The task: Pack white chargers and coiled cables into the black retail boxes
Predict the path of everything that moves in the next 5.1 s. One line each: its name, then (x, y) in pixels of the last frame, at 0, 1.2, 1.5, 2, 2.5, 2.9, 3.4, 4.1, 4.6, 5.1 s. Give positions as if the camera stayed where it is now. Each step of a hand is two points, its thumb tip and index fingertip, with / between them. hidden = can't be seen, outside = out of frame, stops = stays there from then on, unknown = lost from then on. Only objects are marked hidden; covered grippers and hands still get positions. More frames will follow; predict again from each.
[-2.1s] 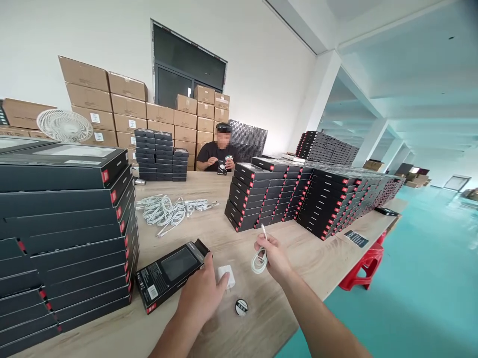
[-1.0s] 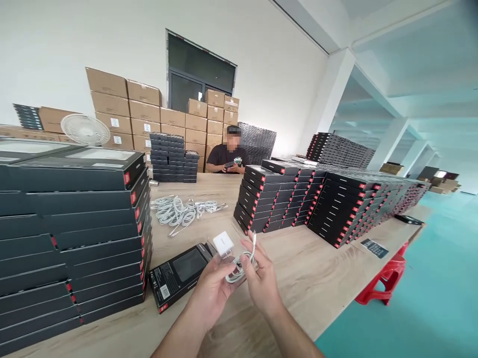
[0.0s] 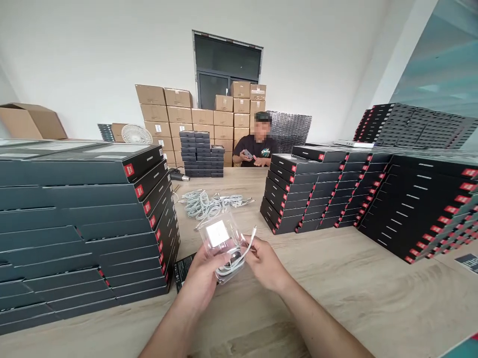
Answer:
clear plastic tray with white charger: (223, 246) (229, 261) (231, 264) (221, 261) (220, 259) (219, 259) (221, 260) (219, 262) (236, 240) (240, 247)
coiled white cable: (232, 263) (236, 279) (238, 282) (228, 279) (227, 278) (226, 275) (229, 274) (222, 280) (236, 253) (239, 264)
left hand: (233, 253)/(228, 237) (236, 259)/(233, 238) (239, 261)/(237, 241) (225, 264)/(225, 240) (222, 260)/(222, 239) (219, 256)/(220, 236) (220, 255)/(221, 238) (217, 256)/(219, 236) (235, 260)/(230, 244) (237, 267)/(237, 251)
right hand: (238, 248)/(229, 240) (245, 245)/(235, 235) (247, 245)/(238, 241) (242, 254)/(226, 239) (242, 260)/(226, 235) (240, 250)/(227, 237) (236, 245)/(229, 241) (231, 274)/(224, 254) (243, 254)/(241, 240) (252, 245)/(252, 220)

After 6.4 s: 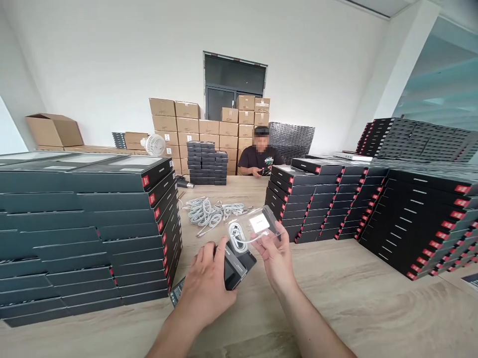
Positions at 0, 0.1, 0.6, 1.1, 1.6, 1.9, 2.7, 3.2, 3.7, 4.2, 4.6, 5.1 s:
black retail box: (230, 271) (226, 270) (229, 266) (239, 263) (235, 267) (234, 272) (233, 265) (188, 268) stops
clear plastic tray with white charger: (252, 230) (250, 232) (242, 252) (238, 257) (236, 267) (236, 272) (233, 260) (190, 257) stops
coiled white cable: (238, 237) (237, 241) (236, 255) (235, 272) (245, 267) (246, 271) (243, 257) (201, 256) stops
left hand: (227, 284)/(227, 239) (224, 280)/(223, 235) (231, 284)/(226, 232) (249, 283)/(215, 234) (221, 257)/(224, 248) (220, 255)/(222, 246) (214, 247)/(218, 241) (241, 300)/(254, 261) (228, 282)/(238, 254) (226, 288)/(226, 267) (260, 295)/(264, 290) (235, 270)/(231, 249)
right hand: (266, 234)/(276, 223) (263, 236)/(273, 223) (257, 246)/(251, 235) (259, 246)/(255, 241) (250, 249)/(250, 247) (250, 252)/(253, 246) (244, 258)/(245, 230) (251, 288)/(239, 249) unknown

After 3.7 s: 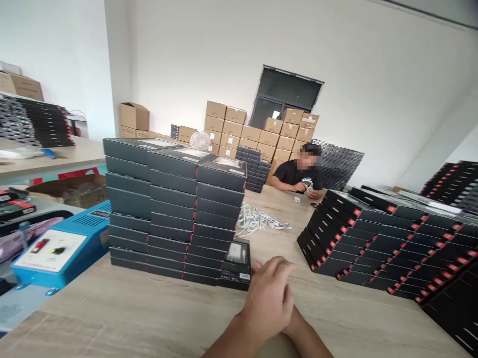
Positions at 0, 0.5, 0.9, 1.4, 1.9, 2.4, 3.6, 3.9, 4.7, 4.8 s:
coiled white cable: hidden hidden hidden (286, 234) (285, 275) (294, 271) (292, 280) (286, 269) (281, 267) (280, 267)
left hand: (282, 291)/(295, 268) (270, 295)/(268, 274) (291, 315)/(295, 312) (282, 281)/(276, 258) (296, 270)/(286, 273) (297, 271)/(293, 285) (289, 269)/(287, 285) (283, 260)/(285, 273) (278, 271)/(277, 278) (276, 271)/(277, 274)

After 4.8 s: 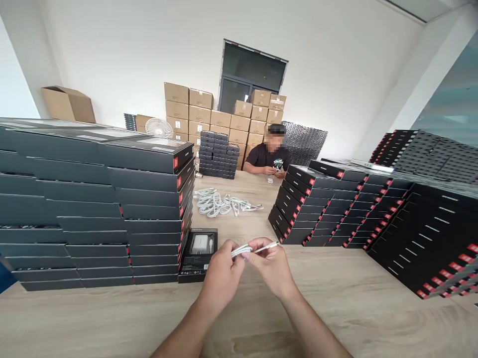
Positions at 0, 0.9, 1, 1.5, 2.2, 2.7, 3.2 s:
coiled white cable: (241, 251) (245, 255) (244, 254) (243, 254) (246, 270) (231, 244) (235, 251)
left hand: (239, 254)/(239, 258) (248, 249)/(247, 260) (247, 249)/(247, 259) (246, 249)/(246, 256) (254, 261)/(253, 271) (239, 239)/(239, 239) (231, 233)/(232, 237)
right hand: (243, 252)/(248, 249) (253, 252)/(253, 261) (252, 263)/(253, 273) (251, 259)/(247, 275) (247, 251)/(243, 253) (238, 256)/(239, 257) (246, 247)/(242, 254)

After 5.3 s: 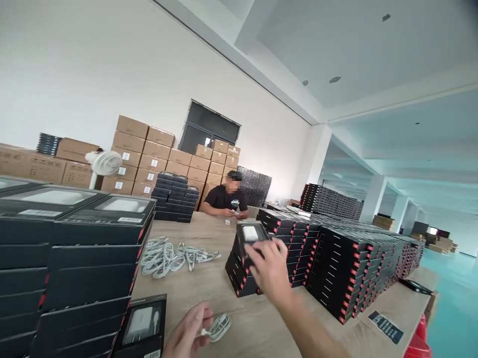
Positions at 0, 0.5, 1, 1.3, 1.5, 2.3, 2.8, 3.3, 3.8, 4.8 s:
coiled white cable: (218, 327) (218, 327) (218, 327) (218, 327) (218, 327) (218, 327) (218, 327) (218, 306) (215, 318) (207, 323)
black retail box: (255, 242) outside outside outside outside outside outside stops
clear plastic tray with white charger: (252, 235) (223, 337) hidden hidden hidden outside outside outside stops
left hand: (198, 304)/(209, 305) (216, 323)/(219, 302) outside/(236, 314) outside/(250, 333) outside/(245, 325) outside outside (214, 310)/(210, 311) (224, 323)/(217, 323) (221, 317)/(212, 335)
right hand: (253, 264)/(243, 249) (234, 353)/(239, 316) (248, 357)/(243, 318) outside/(241, 340) outside/(253, 321) outside (237, 345)/(232, 324) (230, 294)/(220, 289) (238, 304)/(231, 302) (225, 308)/(220, 305)

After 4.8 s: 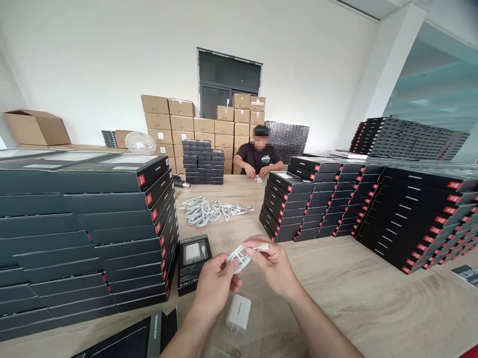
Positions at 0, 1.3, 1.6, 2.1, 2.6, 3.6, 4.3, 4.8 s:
coiled white cable: (240, 259) (263, 342) (269, 290) (267, 281) (252, 280) (241, 277) (243, 274) (252, 279)
clear plastic tray with white charger: (238, 324) (233, 344) (249, 323) (253, 269) (243, 261) (234, 256) (232, 257) (243, 261)
left hand: (245, 256)/(241, 268) (226, 308)/(221, 299) (239, 331)/(241, 268) (251, 272)/(247, 260) (252, 277)/(245, 258) (242, 269)/(237, 256) (242, 277)/(235, 247) (250, 289)/(249, 253)
right hand: (248, 249)/(244, 246) (264, 300)/(262, 318) (275, 270)/(272, 278) (270, 263)/(271, 270) (255, 264)/(249, 264) (244, 266)/(242, 268) (263, 274)/(263, 268) (264, 257)/(261, 254)

